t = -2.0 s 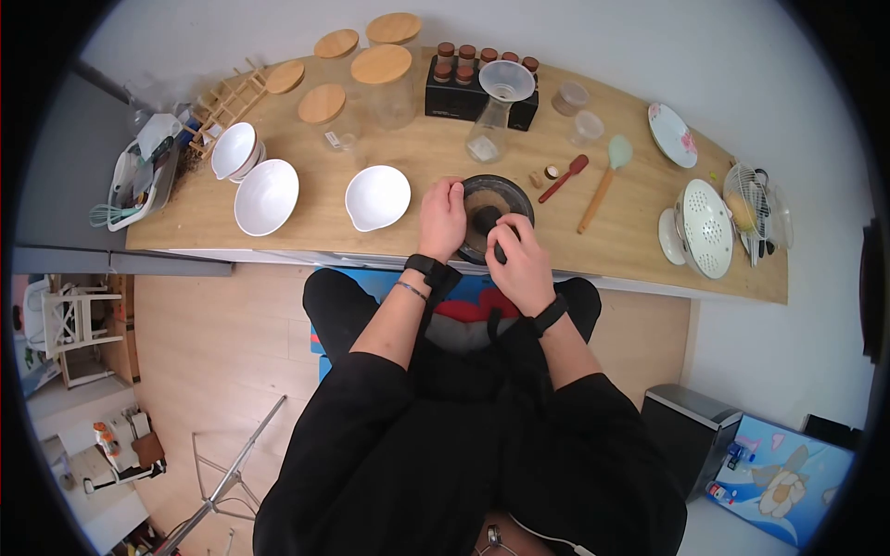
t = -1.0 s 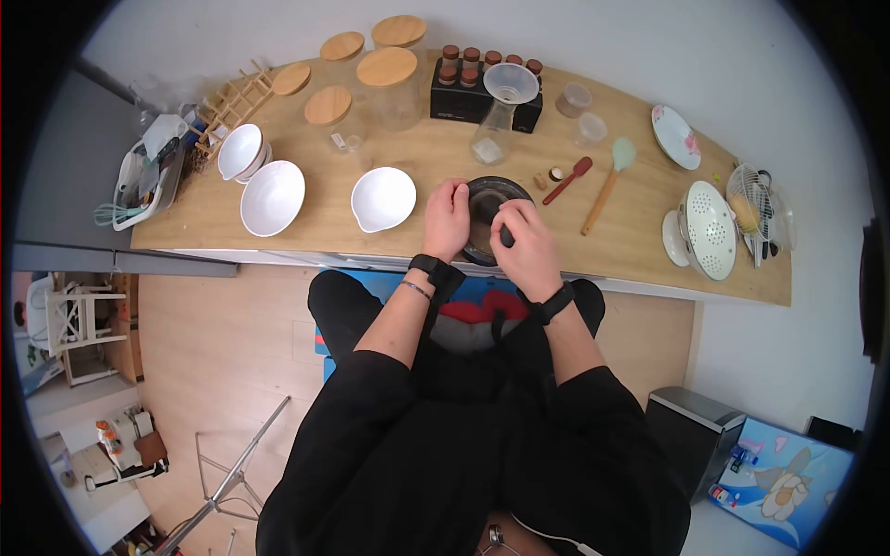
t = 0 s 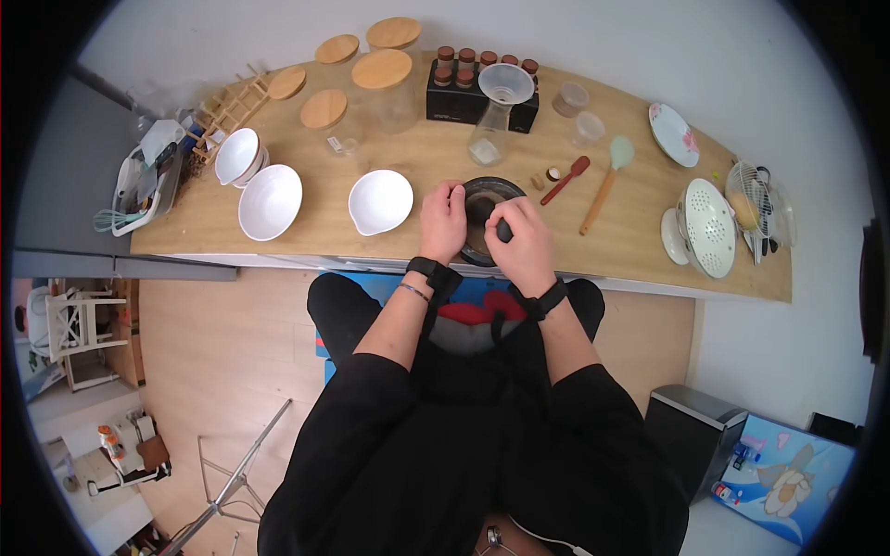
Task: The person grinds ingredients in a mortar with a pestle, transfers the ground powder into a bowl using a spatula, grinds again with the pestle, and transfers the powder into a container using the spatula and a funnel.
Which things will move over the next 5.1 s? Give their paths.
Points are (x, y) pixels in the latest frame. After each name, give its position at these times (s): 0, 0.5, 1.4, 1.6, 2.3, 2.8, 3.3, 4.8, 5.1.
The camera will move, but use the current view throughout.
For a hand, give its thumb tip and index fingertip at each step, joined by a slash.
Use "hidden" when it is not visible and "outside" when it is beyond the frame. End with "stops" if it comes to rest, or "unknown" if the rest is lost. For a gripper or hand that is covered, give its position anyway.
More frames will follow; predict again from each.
right hand: (497, 228)/(500, 224) (491, 225)/(493, 221) (497, 229)/(498, 225) (495, 230)/(498, 226) (490, 231)/(492, 225) (491, 231)/(493, 223) (496, 227)/(499, 221) (495, 236)/(498, 230) (509, 218)/(516, 214)

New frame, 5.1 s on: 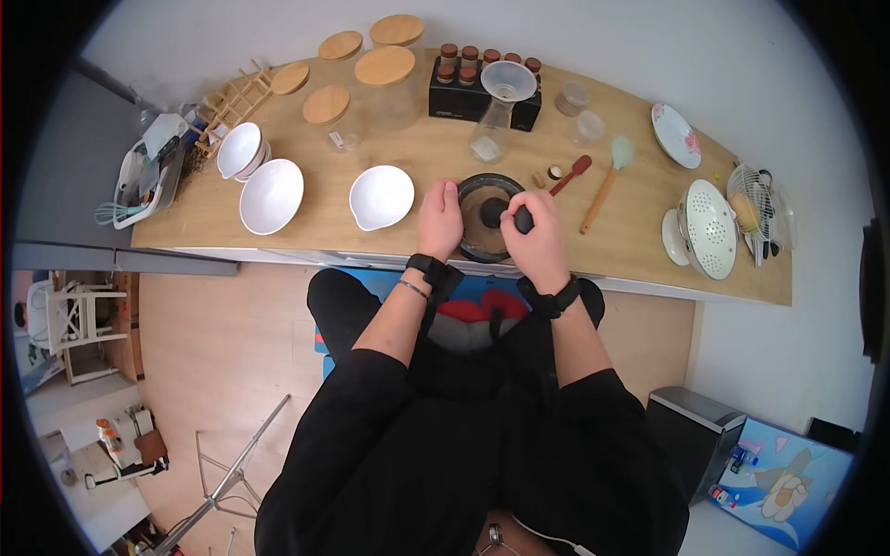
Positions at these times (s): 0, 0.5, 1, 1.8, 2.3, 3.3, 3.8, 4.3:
black stone pestle: (509, 217) (509, 227) (509, 229) (504, 228) (492, 229) (536, 207) (513, 219) (515, 218)
right hand: (509, 214)/(516, 211) (506, 224)/(512, 218) (507, 227)/(510, 220) (504, 239)/(507, 232) (494, 231)/(497, 223) (537, 212)/(546, 201) (514, 216)/(520, 207) (519, 212)/(525, 204)

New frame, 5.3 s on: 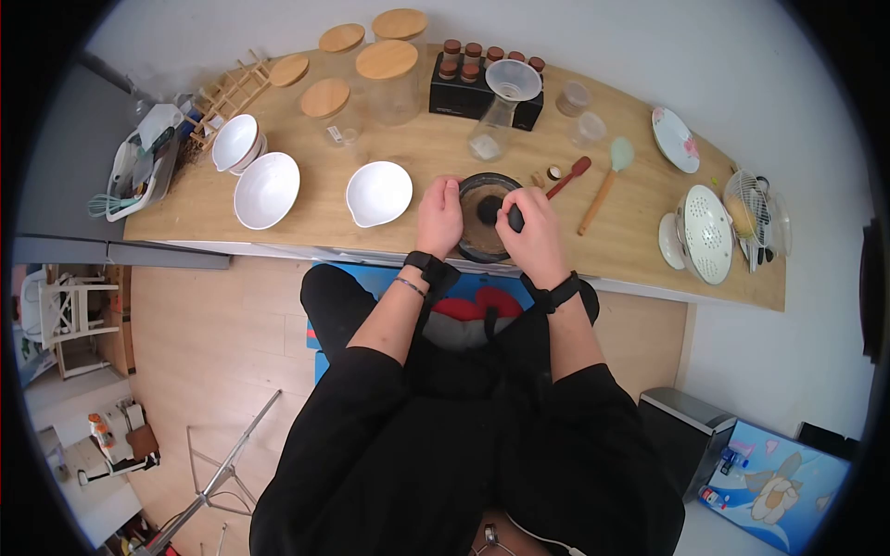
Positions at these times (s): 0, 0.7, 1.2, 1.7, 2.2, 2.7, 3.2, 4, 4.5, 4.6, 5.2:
black stone pestle: (503, 214) (499, 222) (506, 214) (499, 209) (484, 223) (514, 207) (518, 201) (495, 213) (504, 232) (507, 217) (511, 214)
right hand: (503, 213)/(510, 207) (501, 212)/(507, 206) (502, 207)/(510, 202) (501, 204)/(507, 197) (489, 213)/(495, 210) (515, 199)/(521, 193) (516, 195)/(523, 189) (491, 210)/(496, 202) (506, 239)/(511, 222) (508, 229)/(515, 212) (507, 221)/(521, 206)

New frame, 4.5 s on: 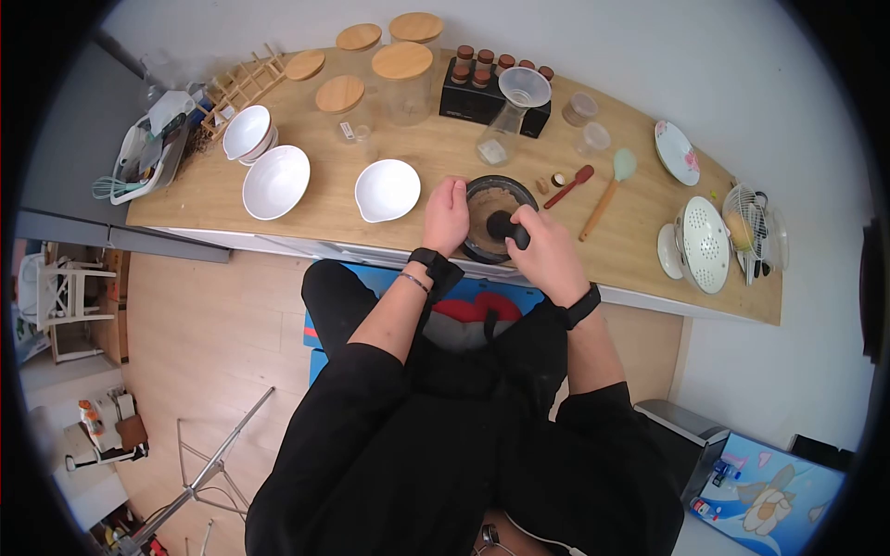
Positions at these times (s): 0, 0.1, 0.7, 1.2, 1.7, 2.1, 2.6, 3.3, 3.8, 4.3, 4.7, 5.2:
black stone pestle: (510, 231) (514, 216) (518, 213) (510, 218) (504, 216) (501, 217) (504, 221) (484, 231) (491, 216) (497, 220) (500, 219) (505, 228)
right hand: (512, 238)/(517, 221) (515, 228)/(522, 211) (514, 220)/(528, 206) (509, 222)/(519, 208) (501, 219)/(513, 206) (501, 219)/(510, 207) (501, 222)/(514, 210) (484, 228)/(493, 219) (489, 220)/(503, 208) (493, 225)/(505, 213) (497, 223)/(508, 211) (499, 230)/(513, 217)

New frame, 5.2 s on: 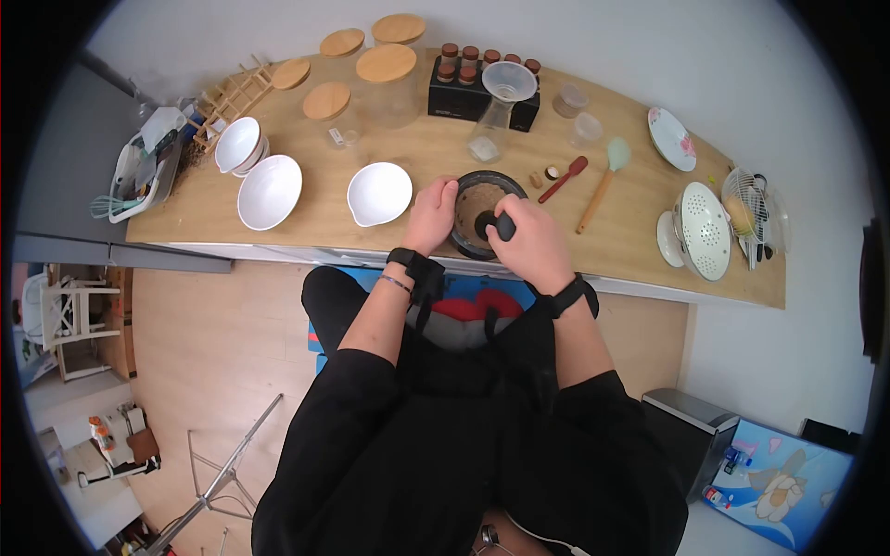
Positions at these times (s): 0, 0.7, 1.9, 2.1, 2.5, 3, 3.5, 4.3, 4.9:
black stone pestle: (496, 225) (498, 220) (500, 213) (522, 208) (505, 208) (488, 224) (497, 209) (490, 211) (489, 216)
right hand: (490, 228)/(504, 214) (497, 223)/(511, 210) (498, 219)/(512, 205) (514, 211)/(528, 196) (499, 215)/(514, 201) (489, 225)/(503, 210) (490, 215)/(505, 204) stops

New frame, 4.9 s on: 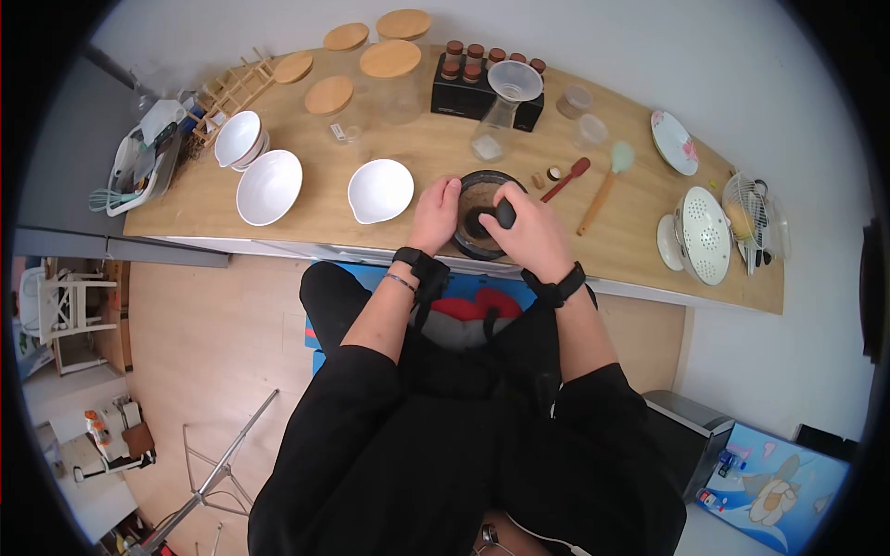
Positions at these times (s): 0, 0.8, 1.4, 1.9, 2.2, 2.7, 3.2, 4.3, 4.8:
black stone pestle: (492, 217) (532, 206) (547, 236) (619, 225) (636, 246) (624, 228) stops
mint green spatula with wooden handle: (606, 186) (606, 186) (606, 186) (606, 186) (606, 186) (606, 186) (606, 186) (654, 253) (670, 226)
right hand: (488, 217)/(506, 202) (548, 202)/(552, 204) (569, 235)/(564, 242) (637, 237)/(624, 245) (647, 252)/(638, 263) (646, 240)/(623, 245) (604, 222)/(623, 216) (659, 228)/(645, 236) (661, 187)/(636, 186)

